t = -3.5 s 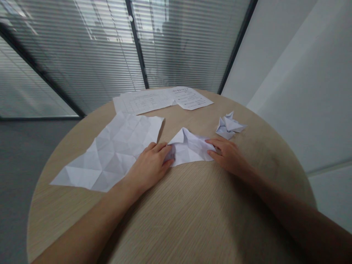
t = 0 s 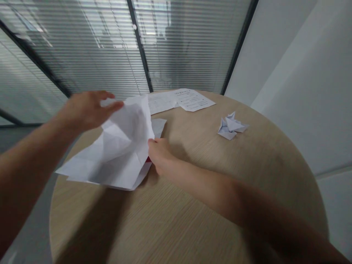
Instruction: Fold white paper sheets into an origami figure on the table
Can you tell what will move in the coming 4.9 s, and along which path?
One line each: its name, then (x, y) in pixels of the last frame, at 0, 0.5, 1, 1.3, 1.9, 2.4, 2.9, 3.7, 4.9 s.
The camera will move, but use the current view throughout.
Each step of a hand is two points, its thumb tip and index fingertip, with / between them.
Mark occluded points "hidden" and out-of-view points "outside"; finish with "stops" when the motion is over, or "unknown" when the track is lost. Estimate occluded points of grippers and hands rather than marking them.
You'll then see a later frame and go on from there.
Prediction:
creased white paper sheet: (118, 147) (121, 151) (125, 152) stops
white origami paper: (234, 125) (234, 125) (233, 123) (235, 119) (190, 160) (190, 160) (190, 158) (188, 156) (194, 154)
left hand: (118, 104)/(108, 98) (157, 147)/(151, 134) (164, 139)/(158, 126) (176, 145)/(174, 137) (188, 158)/(189, 156) (186, 155)/(193, 158) (186, 156)/(186, 160) (184, 152)/(181, 164) (186, 162)/(189, 151)

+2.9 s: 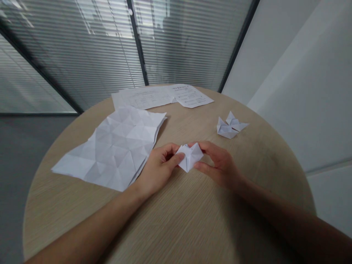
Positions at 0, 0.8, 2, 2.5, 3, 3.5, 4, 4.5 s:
white origami paper: (189, 156) (187, 154) (193, 152) (190, 153) (184, 153) (185, 148) (186, 150) (190, 157)
left hand: (185, 154)/(184, 158) (182, 149)/(179, 162) (184, 160)/(188, 149) (186, 159)/(182, 165) (174, 153)/(175, 150) (182, 154)/(175, 148) (187, 158)/(186, 152) (186, 156)/(187, 158)
right hand: (193, 164)/(189, 147) (194, 164)/(189, 147) (195, 152)/(194, 148) (189, 163)/(185, 153) (194, 158)/(188, 148) (195, 152)/(196, 148) (196, 152)/(193, 148) (193, 154)/(192, 154)

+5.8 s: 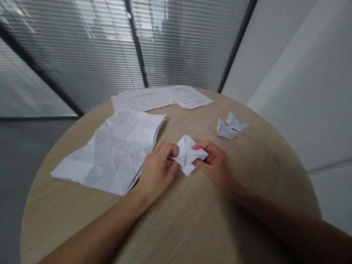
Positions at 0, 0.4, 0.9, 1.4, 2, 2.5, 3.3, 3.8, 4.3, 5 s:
white origami paper: (187, 155) (181, 154) (188, 148) (188, 147) (188, 148) (196, 157) (192, 159) (188, 147) (191, 150) (186, 151)
left hand: (174, 160)/(177, 158) (174, 150)/(170, 150) (183, 158)/(183, 149) (182, 160)/(181, 154) (172, 149)/(171, 151) (186, 158)/(190, 150) (183, 152)/(182, 160) (180, 153)/(190, 154) (175, 155)/(182, 145) (160, 152)/(167, 151)
right hand: (191, 160)/(193, 150) (192, 161)/(191, 148) (193, 158)/(193, 149) (196, 155)/(199, 146) (203, 150)/(198, 144) (194, 153)/(196, 150) (197, 154)/(194, 140) (188, 167)/(193, 138) (201, 149)/(202, 140) (213, 151)/(204, 152)

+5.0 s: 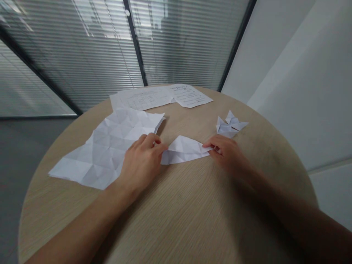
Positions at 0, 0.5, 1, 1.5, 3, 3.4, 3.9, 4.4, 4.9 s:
white origami paper: (185, 150) (185, 151) (185, 148) (188, 155) (200, 179) (191, 160) (190, 161) (187, 152) (188, 146)
left hand: (159, 151)/(166, 150) (169, 161)/(172, 157) (164, 160)/(169, 160) (170, 163)/(171, 161) (184, 167)/(188, 165) (180, 160)/(177, 160) (178, 161)/(173, 153) (183, 168)/(176, 163) (173, 159)/(173, 136)
right hand: (212, 150)/(202, 151) (203, 157)/(199, 153) (210, 155)/(207, 160) (208, 155)/(208, 155) (196, 159)/(189, 146) (196, 161)/(196, 153) (202, 159)/(198, 152) (201, 167)/(203, 164) (207, 151)/(201, 139)

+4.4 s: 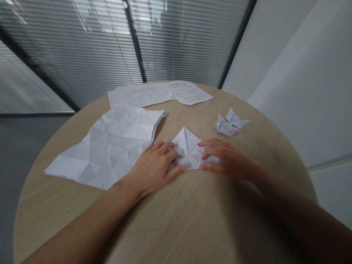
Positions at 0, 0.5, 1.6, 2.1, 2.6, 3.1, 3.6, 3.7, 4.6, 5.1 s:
white origami paper: (187, 150) (188, 144) (199, 137) (196, 148) (175, 136) (179, 125) (120, 135) (114, 136) (112, 144) (112, 144)
white origami paper boat: (225, 127) (225, 127) (225, 127) (225, 127) (225, 127) (225, 127) (226, 127) (226, 126) (196, 149) (191, 157)
left hand: (183, 166)/(175, 161) (172, 157)/(172, 133) (174, 155)/(179, 149) (154, 132)/(154, 134) (120, 104)/(132, 107) (150, 127)/(153, 126) unknown
right hand: (200, 165)/(203, 162) (207, 149)/(201, 137) (219, 132)/(223, 123) (225, 130)/(222, 121) (213, 140)/(210, 137) (213, 130)/(210, 129) (227, 127)/(228, 122) (230, 128)/(231, 123) (209, 148)/(205, 150) (194, 156)/(195, 157)

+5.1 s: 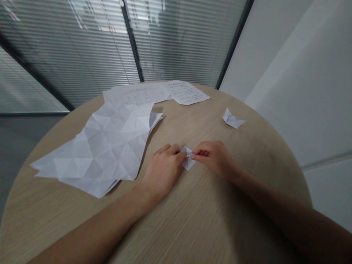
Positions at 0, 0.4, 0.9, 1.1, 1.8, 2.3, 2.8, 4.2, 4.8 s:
white origami paper boat: (188, 158) (189, 150) (192, 154) (191, 152) (182, 147) (185, 154) (183, 150) (186, 150) (183, 142)
left hand: (181, 160)/(184, 162) (185, 150)/(183, 156) (191, 167)/(188, 158) (185, 161)/(184, 161) (182, 152)/(174, 148) (181, 156)/(185, 158) (183, 157)/(183, 151) (173, 157)/(180, 152) (178, 155)/(173, 146)
right hand: (191, 157)/(192, 158) (196, 152)/(184, 142) (191, 156)/(185, 147) (191, 158)/(182, 145) (191, 153)/(192, 145) (191, 152)/(189, 148) (192, 153)/(196, 145) (196, 154)/(193, 146) (196, 149)/(197, 138)

